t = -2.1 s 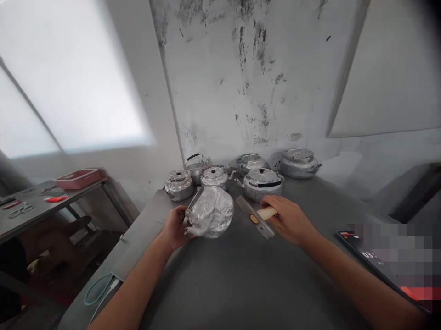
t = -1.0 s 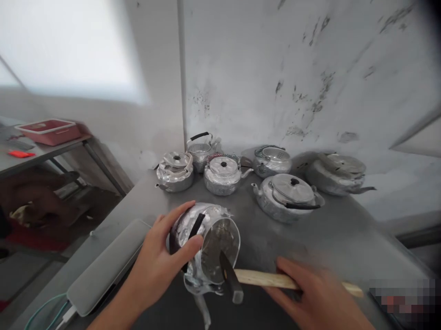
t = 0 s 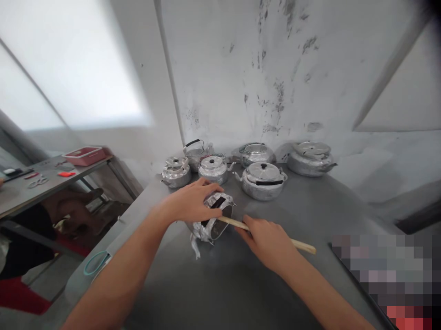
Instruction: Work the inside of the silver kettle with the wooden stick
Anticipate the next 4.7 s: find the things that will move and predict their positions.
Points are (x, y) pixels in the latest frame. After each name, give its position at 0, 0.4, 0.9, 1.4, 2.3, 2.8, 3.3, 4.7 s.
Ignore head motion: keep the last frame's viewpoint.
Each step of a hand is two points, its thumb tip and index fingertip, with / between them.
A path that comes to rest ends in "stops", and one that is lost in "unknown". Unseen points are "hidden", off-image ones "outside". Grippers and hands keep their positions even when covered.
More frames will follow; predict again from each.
dented lidless silver kettle: (212, 217) (203, 214) (193, 214) (194, 215) (194, 215) (194, 215) (193, 217) (194, 211)
wooden-handled hammer: (256, 230) (240, 235) (234, 232) (226, 240) (237, 239) (236, 239) (235, 245) (231, 241)
left hand: (224, 211)/(224, 193) (223, 201)/(224, 192) (219, 194)/(213, 199) (220, 202)/(216, 203) (221, 199)/(216, 200) (220, 198)/(216, 199) (220, 203)/(218, 202) (218, 189)/(213, 193)
right hand: (242, 226)/(246, 232) (241, 236)/(232, 236) (233, 239)/(210, 226) (233, 250)/(214, 231) (243, 248)/(248, 253) (241, 248)/(244, 258) (236, 252)/(239, 261) (236, 250)/(240, 260)

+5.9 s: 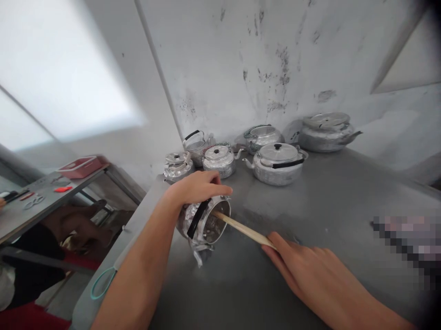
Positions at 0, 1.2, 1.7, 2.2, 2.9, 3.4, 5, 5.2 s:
dented lidless silver kettle: (203, 218) (203, 218) (203, 218) (203, 218) (203, 217) (202, 217) (192, 205) (190, 211)
wooden-handled hammer: (258, 237) (255, 239) (255, 237) (256, 239) (257, 234) (256, 235) (279, 200) (280, 205)
left hand: (234, 191)/(220, 193) (231, 190)/(227, 196) (232, 190)/(226, 196) (231, 190)/(225, 196) (228, 190)/(226, 195) (230, 189)/(224, 195) (192, 165)/(198, 162) (189, 175)/(193, 177)
right hand: (268, 247)/(273, 259) (261, 247)/(267, 255) (260, 245)/(267, 253) (263, 248)/(269, 257) (265, 246)/(273, 255) (265, 245)/(274, 254) (297, 215)/(315, 225) (299, 220)/(317, 231)

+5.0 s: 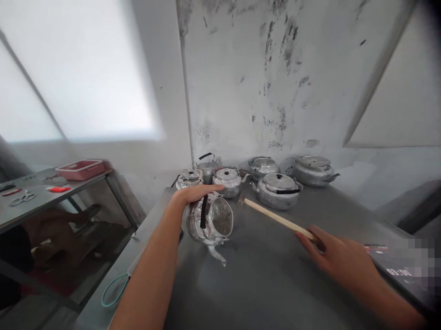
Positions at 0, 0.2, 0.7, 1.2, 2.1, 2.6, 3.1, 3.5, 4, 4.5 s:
dented lidless silver kettle: (209, 218) (206, 223) (235, 218) (257, 212) (257, 194) (254, 199) (252, 212) (254, 220) stops
wooden-handled hammer: (283, 221) (281, 227) (305, 249) stops
left hand: (214, 183)/(216, 181) (209, 191)/(209, 193) (224, 192)/(229, 205) (234, 214)/(238, 200) (229, 191)/(234, 187) (239, 201)/(232, 189) (226, 193)/(224, 206) (225, 195)/(215, 213) stops
right hand: (297, 236)/(311, 246) (298, 240)/(312, 252) (273, 219)/(271, 206) (271, 200)/(269, 198) (284, 191)/(273, 189) (280, 192)/(264, 190) unknown

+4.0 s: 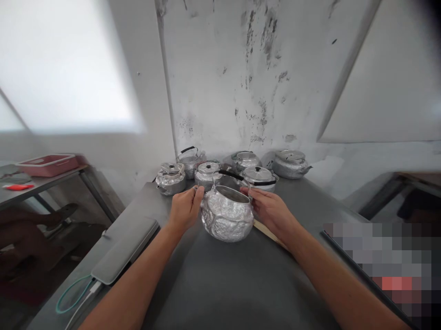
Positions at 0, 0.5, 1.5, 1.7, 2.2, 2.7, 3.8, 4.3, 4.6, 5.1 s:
dented lidless silver kettle: (227, 214) (228, 212) (231, 214) (233, 215) (233, 228) (229, 232) (232, 211) (225, 208) (226, 207) (225, 211)
left hand: (201, 189)/(194, 205) (200, 188)/(193, 204) (198, 187)/(197, 207) (202, 188)/(202, 202) (218, 197)/(221, 190) (221, 205)/(229, 203) (213, 197)/(218, 201) (210, 189)/(213, 190) (211, 188)/(219, 197) (204, 185)/(208, 194)
right hand: (247, 188)/(242, 187) (250, 186)/(247, 183) (249, 189)/(247, 187) (250, 189)/(248, 186) (245, 191)/(242, 189) (238, 195)/(238, 198) (244, 191)/(241, 190) (237, 195)/(234, 195) (253, 185)/(249, 189) (248, 189)/(247, 189)

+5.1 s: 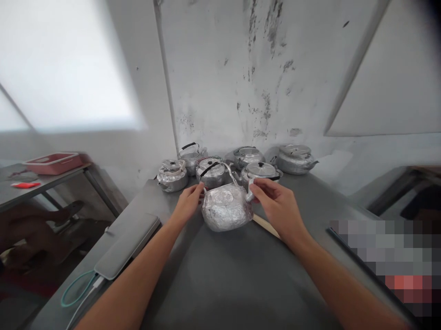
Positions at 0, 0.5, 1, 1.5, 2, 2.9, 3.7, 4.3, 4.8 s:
dented lidless silver kettle: (227, 207) (225, 203) (223, 211) (223, 212) (213, 210) stops
left hand: (205, 181)/(209, 190) (197, 176)/(202, 184) (199, 177)/(203, 188) (201, 178)/(204, 189) (193, 176)/(196, 185) stops
right hand: (250, 185)/(249, 185) (256, 181)/(257, 176) (250, 185)/(250, 183) (247, 189)/(247, 185) (243, 191)/(241, 188) (243, 191)/(240, 189) (242, 191)/(240, 189) (243, 191)/(240, 188) (248, 188)/(247, 184)

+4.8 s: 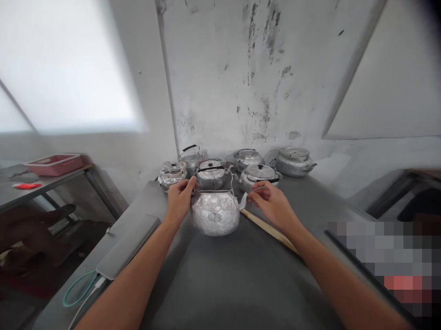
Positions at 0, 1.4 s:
dented lidless silver kettle: (216, 214) (223, 204)
left hand: (196, 177)/(198, 188) (214, 191)/(218, 191)
right hand: (248, 190)/(246, 186) (233, 203)/(234, 186)

